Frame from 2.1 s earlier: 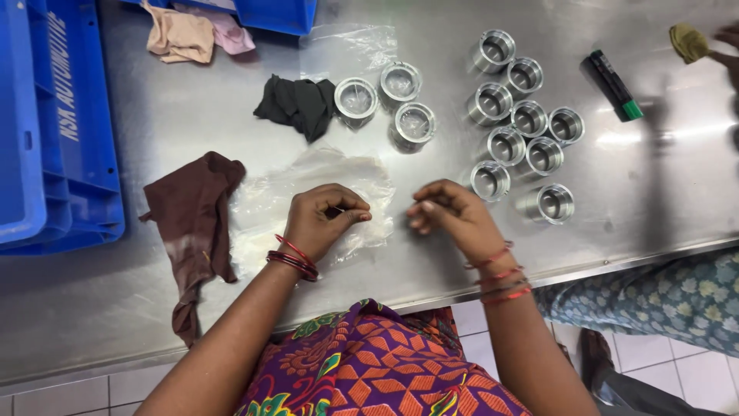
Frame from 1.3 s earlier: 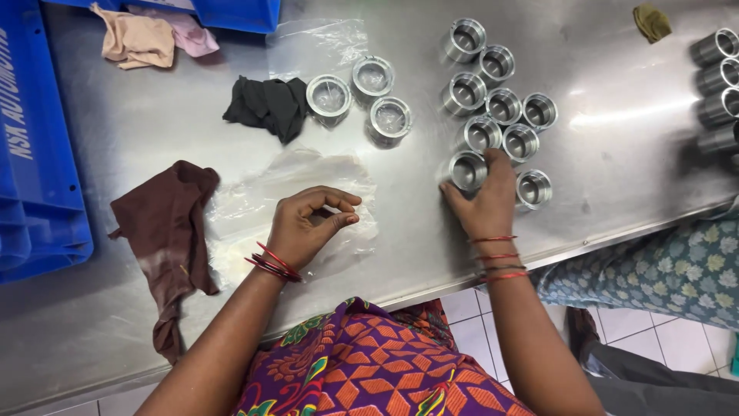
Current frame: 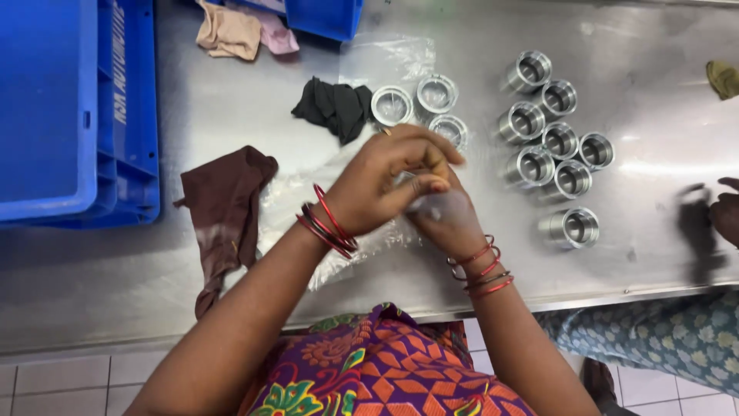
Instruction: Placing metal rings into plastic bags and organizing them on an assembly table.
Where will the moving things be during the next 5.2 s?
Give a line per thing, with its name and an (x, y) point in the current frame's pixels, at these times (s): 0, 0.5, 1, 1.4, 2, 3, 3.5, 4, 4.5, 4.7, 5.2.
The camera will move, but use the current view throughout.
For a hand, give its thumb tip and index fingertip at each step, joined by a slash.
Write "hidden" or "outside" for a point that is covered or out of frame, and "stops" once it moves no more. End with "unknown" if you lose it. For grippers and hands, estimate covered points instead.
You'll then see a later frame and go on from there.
metal ring: hidden (417, 212) (451, 124) (451, 127) (441, 123) stops
metal ring: (580, 226) (580, 226) (580, 226) (580, 226) (580, 226) (580, 226) (580, 226) (580, 226) (580, 226) (580, 226) (523, 203)
clear plastic bag: (430, 199) (417, 212) (451, 124) (451, 127) hidden hidden hidden hidden hidden hidden hidden
left hand: (444, 182)/(432, 176) (395, 224)/(396, 211) (381, 250)/(364, 219) (361, 232)/(355, 223) (365, 213)/(354, 213) (374, 218)/(375, 195) (351, 234)/(355, 216) (350, 236)/(352, 216) (382, 239)/(375, 228) (381, 236)/(375, 230) (389, 217)/(388, 218)
right hand: (402, 206)/(413, 164) (429, 199)/(412, 206) (465, 146)/(463, 119) (468, 175)/(445, 139) (401, 207)/(408, 212) (395, 225)/(404, 239) (380, 224)/(384, 236) (397, 229)/(401, 219) (528, 242)/(621, 228) (524, 230)/(608, 209) (494, 218)/(555, 186)

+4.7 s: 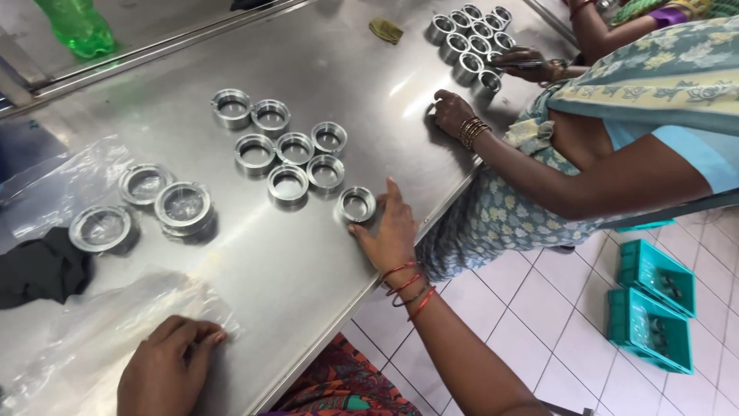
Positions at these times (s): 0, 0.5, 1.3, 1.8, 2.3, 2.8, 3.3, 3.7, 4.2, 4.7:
metal ring: (357, 205) (318, 225) (198, 330) (143, 361) (150, 338) (116, 381) (133, 387) (154, 381) (164, 340) (183, 339)
clear plastic bag: hidden (215, 315) (190, 351) (162, 378) (167, 373) (153, 391) (147, 386) (143, 382) (172, 349) (183, 341)
left hand: (221, 335)/(214, 332) (214, 314)/(215, 315) (187, 330)/(184, 328) (142, 361)/(135, 361) (140, 354)/(140, 353) (120, 383)/(115, 378) (118, 379)/(114, 402) (94, 401)/(86, 404) (164, 363)/(143, 334) (184, 349)/(171, 321)
right hand: (349, 234)/(392, 181) (318, 243)/(343, 188) (238, 292)/(245, 275) (219, 327)/(196, 308) (219, 317)/(207, 299) (172, 364)/(158, 354) (147, 404)/(125, 375) outside/(115, 345) (178, 351)/(176, 327) (190, 351)/(187, 322)

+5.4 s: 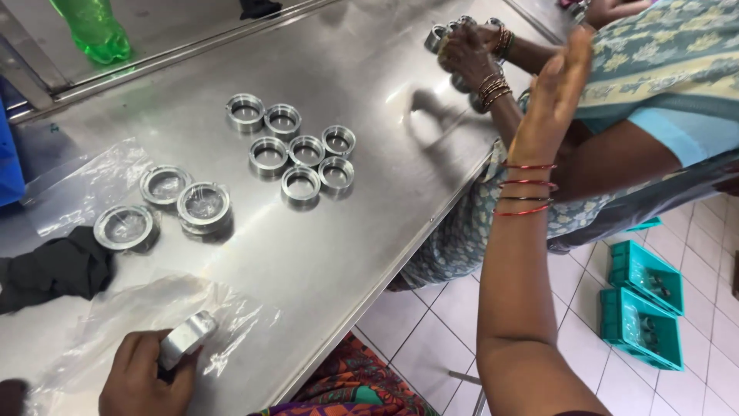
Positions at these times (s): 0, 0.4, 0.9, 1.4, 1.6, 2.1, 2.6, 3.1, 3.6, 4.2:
metal ring: (187, 337) (183, 341) (234, 280) (255, 244) (218, 226) stops
metal ring: (300, 183) (300, 183) (300, 183) (300, 183) (300, 183) (300, 183) (298, 196) (250, 304) (180, 331) (169, 343)
clear plastic bag: (196, 337) (187, 343) (235, 280) (259, 241) (223, 223) (224, 223) hidden hidden hidden hidden
clear plastic bag: hidden hidden hidden hidden hidden hidden hidden (213, 343) (170, 344) hidden
left hand: (194, 355)/(170, 338) (188, 356)/(163, 338) (212, 355)/(176, 328) (176, 346)/(170, 336) (184, 345)/(185, 335) (221, 300)/(220, 302) (220, 316)/(219, 318) (204, 326)/(199, 324) (158, 344)/(148, 340) (168, 349)/(151, 345)
right hand: (558, 64)/(586, 34) (206, 350)/(179, 305) (233, 284)/(240, 265) (265, 264)/(262, 244) (232, 244)/(226, 224) (313, 246)/(305, 241) (296, 226)/(290, 181) (257, 306)/(252, 276) (220, 323)/(188, 305) (204, 338)/(187, 313)

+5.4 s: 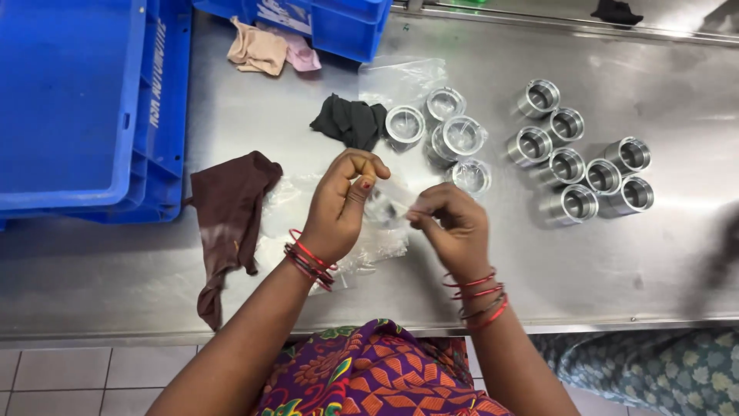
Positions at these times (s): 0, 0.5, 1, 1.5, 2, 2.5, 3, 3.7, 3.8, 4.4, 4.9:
metal ring: (382, 208) (442, 212) (473, 190) (496, 175) (469, 124) stops
metal ring: (532, 144) (532, 144) (532, 144) (532, 144) (522, 143) (524, 202) (503, 235) (458, 237) (450, 232) (432, 219) (447, 224)
clear plastic bag: (388, 201) (437, 217) (466, 192) (492, 177) hidden hidden hidden hidden hidden hidden hidden
clear plastic bag: hidden hidden hidden hidden hidden hidden hidden (412, 243) (412, 242) (398, 233) (406, 233)
left hand: (371, 173)/(373, 184) (413, 231)/(414, 221) (411, 229)/(413, 203) (392, 232)/(398, 226) (397, 246)/(407, 241) (422, 232)/(419, 232) (424, 223)/(422, 225) (422, 234)/(423, 227) (419, 229)/(421, 222) (409, 229)/(410, 221) (403, 215)/(401, 213)
right hand: (411, 218)/(418, 206) (430, 222)/(430, 214) (458, 198)/(474, 186) (459, 203)/(512, 144) (485, 163)/(516, 104) (486, 227)/(513, 185) (468, 254)/(492, 209) (448, 239)/(453, 223) (447, 233)/(451, 226) (413, 243)/(439, 195) (457, 233)/(453, 207)

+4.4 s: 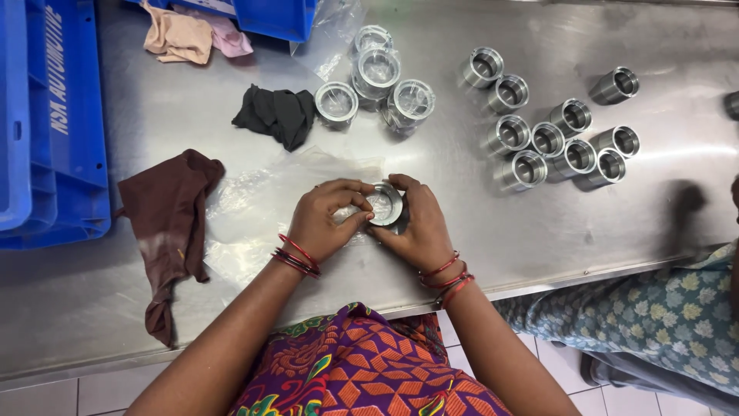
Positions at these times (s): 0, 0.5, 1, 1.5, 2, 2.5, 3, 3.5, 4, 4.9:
metal ring: (383, 205) (393, 211) (336, 214) (292, 228) (411, 192) (433, 200) (456, 148) (458, 131) stops
metal ring: (513, 133) (513, 133) (513, 133) (513, 133) (513, 133) (513, 133) (513, 133) (492, 157) (412, 224) (381, 214)
clear plastic bag: (358, 222) (366, 221) (356, 228) (356, 203) (387, 202) (412, 209) (442, 154) (432, 143) hidden hidden
clear plastic bag: hidden hidden hidden hidden hidden hidden hidden hidden (373, 235) (376, 217)
left hand: (366, 217)/(366, 209) (359, 203)/(357, 201) (352, 211)/(348, 204) (337, 183)/(335, 184) (401, 172)/(398, 171) (393, 222)/(392, 217) (363, 220)/(361, 213) (380, 212)/(380, 209) (377, 223)/(379, 215) (372, 192)/(366, 193)
right hand: (373, 231)/(393, 179) (415, 215)/(409, 190) (382, 222)/(381, 199) (383, 231)/(402, 170) (365, 210)/(383, 167) (436, 208)/(416, 202) (450, 191)/(452, 157) (464, 177)/(494, 147) (413, 225)/(422, 212) (370, 250)/(389, 183)

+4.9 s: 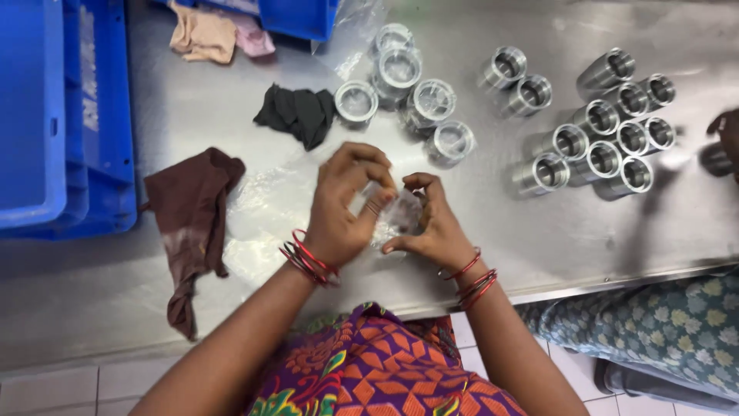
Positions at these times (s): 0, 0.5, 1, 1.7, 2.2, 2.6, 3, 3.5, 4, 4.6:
metal ring: (402, 211) (435, 198) (445, 212) (476, 158) stops
metal ring: (550, 172) (550, 172) (550, 172) (542, 175) (462, 227) (413, 225) (439, 224) (444, 227) (505, 152) (505, 152)
metal ring: (569, 141) (569, 141) (569, 141) (569, 141) (569, 141) (569, 141) (569, 141) (569, 141) (561, 142) (490, 230)
clear plastic bag: (393, 215) (422, 203) (435, 215) (454, 164) hidden hidden hidden hidden hidden hidden
clear plastic bag: hidden hidden hidden hidden (409, 236) (405, 237) (442, 224) (445, 227) (505, 152) (505, 152)
left hand: (391, 190)/(385, 190) (413, 215)/(406, 207) (419, 234)/(422, 220) (392, 213)/(390, 214) (408, 225)/(408, 219) (408, 223)/(407, 215) (435, 210)/(430, 206) (419, 245)/(424, 237) (409, 232)/(407, 231) (419, 245)/(417, 241)
right hand: (386, 249)/(407, 182) (397, 204)/(401, 191) (426, 215)/(429, 217) (511, 187)/(547, 152) (460, 239)/(454, 201) (417, 239)/(421, 218) (412, 258)/(419, 184) (458, 234)/(434, 224) (531, 168)/(554, 128) (476, 261)/(480, 212)

